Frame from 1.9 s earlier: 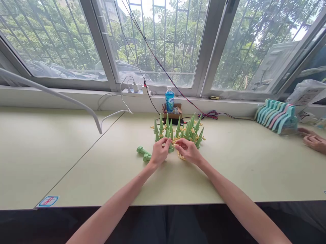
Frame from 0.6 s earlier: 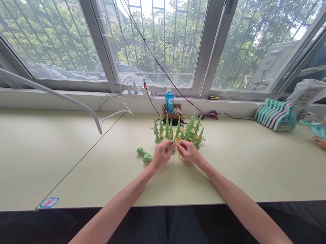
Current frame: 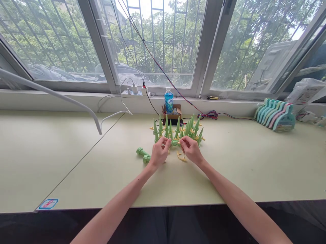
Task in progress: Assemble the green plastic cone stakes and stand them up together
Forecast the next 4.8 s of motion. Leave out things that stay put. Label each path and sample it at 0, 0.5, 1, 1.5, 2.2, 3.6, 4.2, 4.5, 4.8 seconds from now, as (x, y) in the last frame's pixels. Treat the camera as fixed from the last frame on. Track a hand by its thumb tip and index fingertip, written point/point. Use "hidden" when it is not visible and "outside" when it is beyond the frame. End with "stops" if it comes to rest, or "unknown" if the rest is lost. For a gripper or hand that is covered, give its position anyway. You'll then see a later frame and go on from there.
green plastic cone stake: (175, 143) (174, 146) (175, 150) (175, 146) (173, 146) (177, 142) (177, 149) (175, 146) (176, 142)
left hand: (172, 140)/(170, 144) (175, 141)/(174, 148) (176, 147)/(174, 144) (172, 140)/(172, 144) (172, 140)/(177, 155) (173, 140)/(173, 150) (179, 149)/(175, 148) (179, 150)/(175, 147) (180, 149)/(175, 144)

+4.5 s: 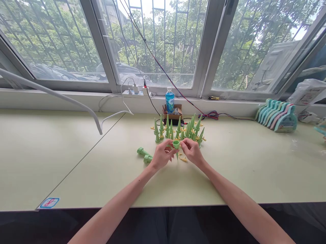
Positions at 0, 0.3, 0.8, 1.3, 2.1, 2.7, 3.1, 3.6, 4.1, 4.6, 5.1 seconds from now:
left hand: (180, 150)/(176, 147) (180, 149)/(176, 144) (174, 139)/(177, 150) (176, 144)/(178, 149) (179, 150)/(178, 143) (176, 141)/(177, 147) (179, 148)/(176, 142) (178, 151)/(179, 143) (179, 149)/(176, 140) (173, 138)/(176, 156) (175, 142)/(178, 155)

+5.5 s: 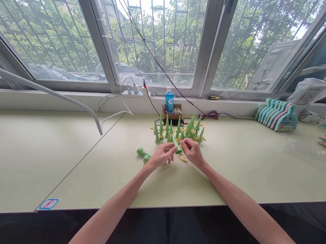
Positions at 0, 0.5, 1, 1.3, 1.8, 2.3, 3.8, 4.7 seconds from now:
left hand: (178, 148)/(176, 152) (178, 150)/(179, 146) (177, 144)/(175, 142) (177, 144)/(177, 146) (181, 152)/(178, 143) (180, 148)/(175, 139) (178, 150)/(178, 146) (178, 145)/(176, 146)

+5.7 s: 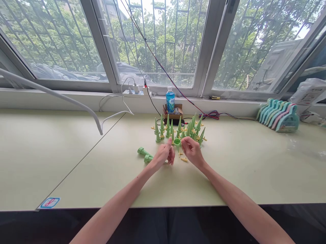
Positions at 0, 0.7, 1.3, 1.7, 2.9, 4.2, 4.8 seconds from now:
green plastic cone stake: (177, 143) (175, 146) (178, 144) (180, 141) (177, 150) (176, 144) (178, 147)
left hand: (173, 139)/(173, 158) (175, 141)/(181, 152) (180, 150)/(180, 149) (176, 143)/(176, 142) (181, 150)/(178, 146) (173, 139)/(182, 154) (180, 149)/(178, 153)

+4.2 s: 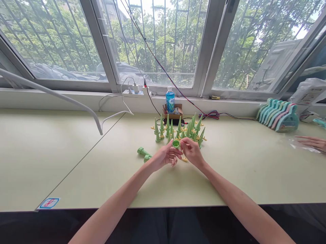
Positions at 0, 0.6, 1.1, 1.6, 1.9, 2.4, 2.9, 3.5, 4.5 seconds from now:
left hand: (173, 139)/(182, 154) (180, 149)/(178, 153) (181, 152)/(178, 151) (177, 143)/(176, 146) (177, 142)/(178, 148) (181, 152)/(179, 143) (171, 137)/(172, 150) (172, 139)/(180, 158) (179, 150)/(178, 150)

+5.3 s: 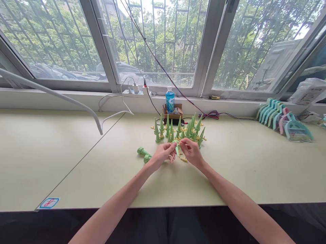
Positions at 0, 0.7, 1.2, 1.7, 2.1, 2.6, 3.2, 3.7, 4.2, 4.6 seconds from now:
left hand: (178, 144)/(177, 151) (179, 149)/(176, 144) (175, 140)/(175, 149) (177, 147)/(176, 149) (179, 151)/(176, 146) (179, 147)/(179, 145) (180, 148)/(178, 149) stops

